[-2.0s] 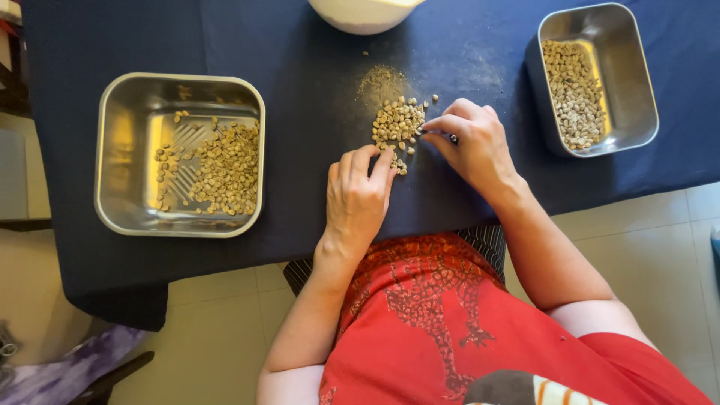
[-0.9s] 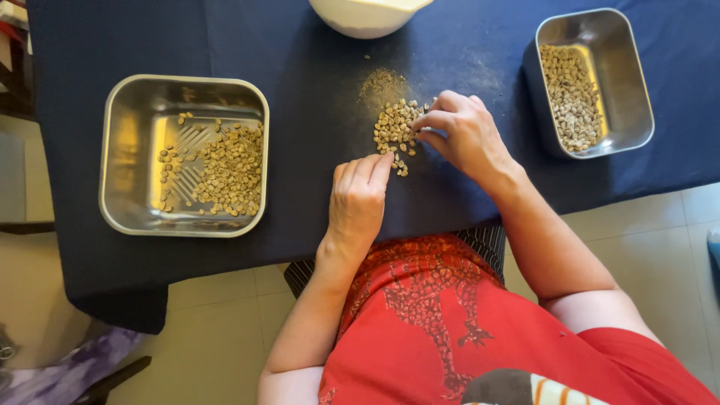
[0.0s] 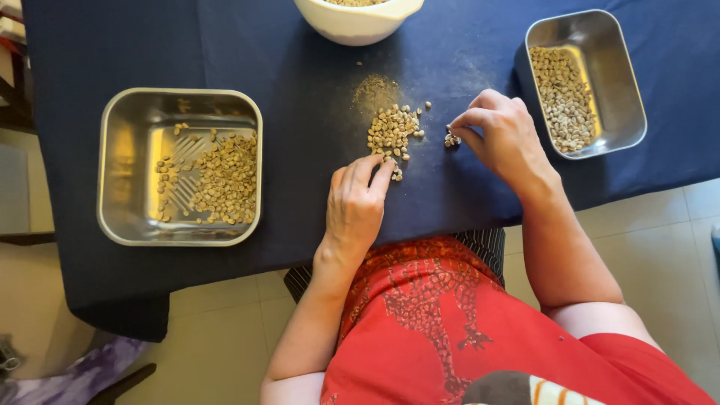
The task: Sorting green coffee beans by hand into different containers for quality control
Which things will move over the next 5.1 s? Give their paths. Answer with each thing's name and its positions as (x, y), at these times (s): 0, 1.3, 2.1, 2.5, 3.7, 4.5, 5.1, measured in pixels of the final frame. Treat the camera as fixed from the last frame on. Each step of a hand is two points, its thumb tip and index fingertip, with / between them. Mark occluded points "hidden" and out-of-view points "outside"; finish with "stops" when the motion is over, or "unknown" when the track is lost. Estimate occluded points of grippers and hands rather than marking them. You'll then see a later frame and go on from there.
left hand: (383, 167)/(392, 162) (380, 166)/(391, 162) (380, 167)/(392, 162) (378, 168)/(390, 165) (376, 167)/(389, 162) (389, 168)/(381, 146) (370, 155)/(369, 142)
right hand: (456, 131)/(459, 128) (409, 126)/(414, 119) (406, 121)/(410, 122) (420, 117)/(419, 111) (473, 129)/(464, 123) (457, 131)/(451, 125) (397, 144)/(403, 141)

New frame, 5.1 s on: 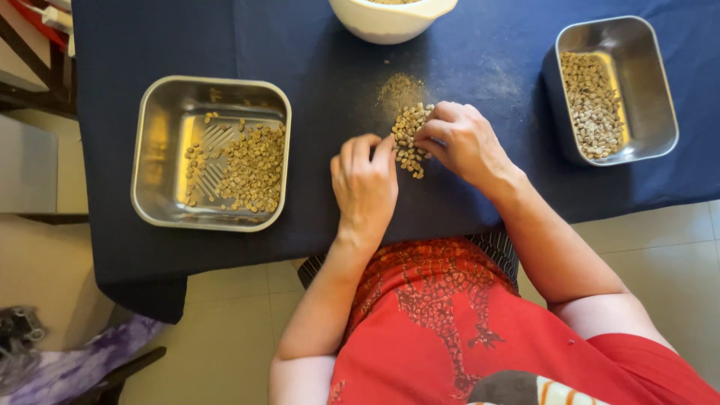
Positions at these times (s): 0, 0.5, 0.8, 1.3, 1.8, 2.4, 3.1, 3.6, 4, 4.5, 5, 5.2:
pale green coffee bean: hidden hidden hidden hidden hidden hidden hidden hidden (416, 117) (423, 123) (435, 126) (475, 123)
left hand: (392, 152)/(392, 140) (391, 124)/(394, 133) (392, 122)/(396, 131) (395, 121)/(398, 127) (406, 124)/(405, 133) (409, 115)/(407, 123) (411, 129)/(407, 139) (413, 130)/(410, 134) (414, 115)/(417, 115) (427, 124)/(426, 125) (423, 123)/(429, 125) (399, 113)/(398, 111)
right hand: (418, 144)/(424, 141) (474, 128)/(479, 123) (492, 130)/(496, 126) (453, 134)/(453, 126) (456, 140)/(457, 135) (417, 171)/(422, 169) (409, 174)/(418, 169) (472, 139)/(473, 138) (459, 133)/(455, 126) (426, 133)/(425, 124) (437, 129)/(436, 128) (478, 132)/(481, 128)

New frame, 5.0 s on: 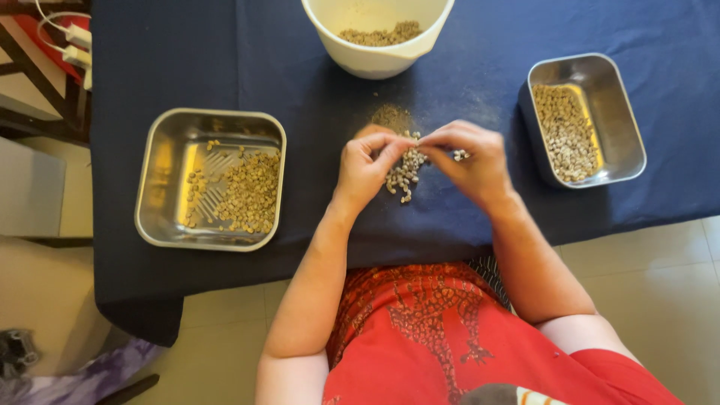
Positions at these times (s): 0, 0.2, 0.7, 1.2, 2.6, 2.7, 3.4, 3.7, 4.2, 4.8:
pale green coffee bean: (419, 142) (457, 140) hidden hidden hidden hidden hidden hidden hidden hidden
left hand: (408, 140)/(414, 142) (387, 131)/(386, 129) (387, 145)/(409, 142) (378, 139)/(394, 133) (380, 148)/(382, 139) (385, 147)/(385, 140) (379, 144)/(399, 139) (400, 157)/(409, 155) (399, 145)/(412, 169) (396, 144)/(403, 165)
right hand: (420, 145)/(419, 144) (460, 148)/(462, 144) (438, 140)/(434, 136) (409, 134)/(410, 126) (412, 141)/(408, 135) (416, 139)/(408, 133) (438, 117)/(439, 116) (445, 120)/(445, 119) (418, 163)/(422, 157) (410, 163)/(420, 157)

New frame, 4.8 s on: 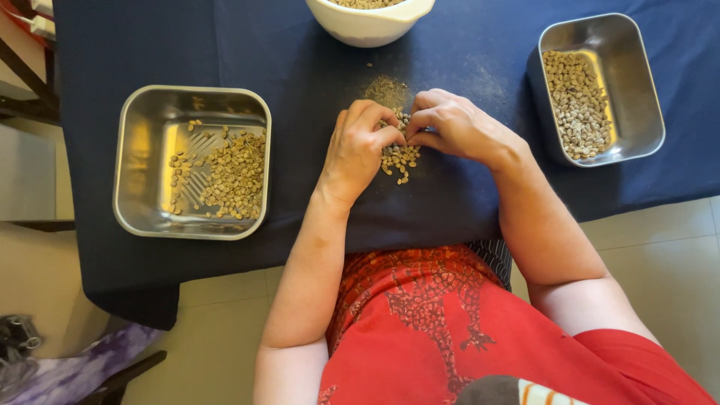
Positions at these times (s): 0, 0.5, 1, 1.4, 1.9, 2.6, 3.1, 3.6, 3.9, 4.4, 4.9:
left hand: (392, 125)/(401, 148) (403, 133)/(404, 154) (390, 118)/(397, 126) (370, 108)/(383, 118) (369, 112)/(380, 121) (377, 119)/(387, 127) (372, 118)/(388, 125) (383, 126)/(399, 126) (384, 121)/(396, 134) (383, 120)/(395, 130) (395, 130)/(403, 129)
right hand: (409, 144)/(418, 138) (412, 143)/(420, 139) (465, 134)/(471, 130) (414, 150)/(422, 144) (414, 150)/(425, 144) (447, 136)/(458, 135) (416, 147)/(424, 144) (472, 128)/(479, 129) (418, 139)/(422, 136) (446, 134)/(454, 130) (453, 114)/(454, 108)

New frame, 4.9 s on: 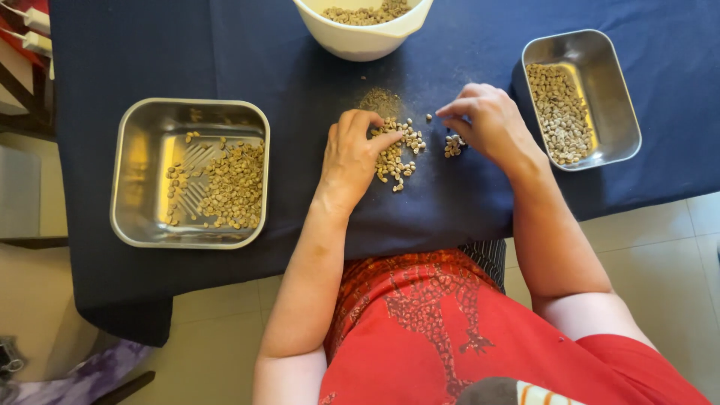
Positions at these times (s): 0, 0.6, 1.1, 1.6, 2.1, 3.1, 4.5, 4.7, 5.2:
left hand: (389, 140)/(397, 139) (372, 133)/(385, 129) (374, 134)/(384, 130) (366, 130)/(379, 125) (374, 132)/(386, 130) (387, 141)/(396, 154) (378, 129)/(389, 140) stops
right hand: (443, 125)/(445, 119) (434, 121)/(441, 116) (411, 123)/(413, 121) (408, 128)/(408, 126) (461, 138)/(460, 137) (409, 143)/(410, 138) (407, 140)/(417, 135) (410, 136)/(420, 130) (423, 140)/(430, 136)

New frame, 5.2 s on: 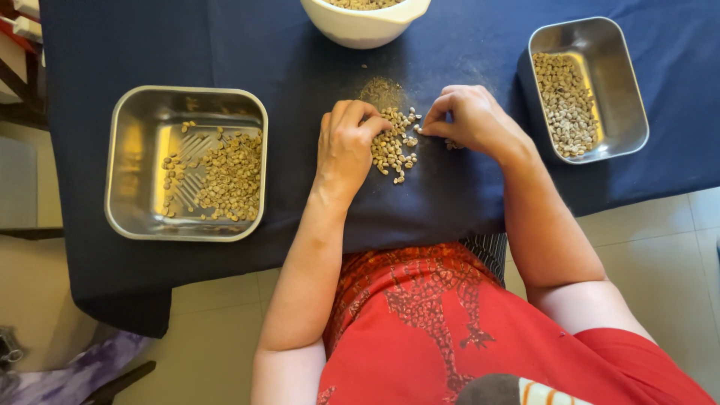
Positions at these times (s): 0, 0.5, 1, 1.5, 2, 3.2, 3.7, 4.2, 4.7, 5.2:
left hand: (378, 122)/(390, 131) (380, 126)/(387, 127) (376, 119)/(388, 129) (370, 117)/(383, 125) (365, 122)/(380, 121) (369, 125)/(375, 122) (368, 125)/(376, 122) (367, 121)/(376, 123) (375, 124)/(378, 125) (366, 126)/(370, 119)
right hand: (424, 132)/(432, 127) (413, 128)/(417, 124) (419, 135)/(428, 130) (401, 136)/(412, 129) (450, 134)/(450, 133) (407, 161)/(405, 157) (417, 155)/(413, 150) (411, 157)/(409, 156) (418, 154)/(421, 155) (439, 129)/(440, 125)

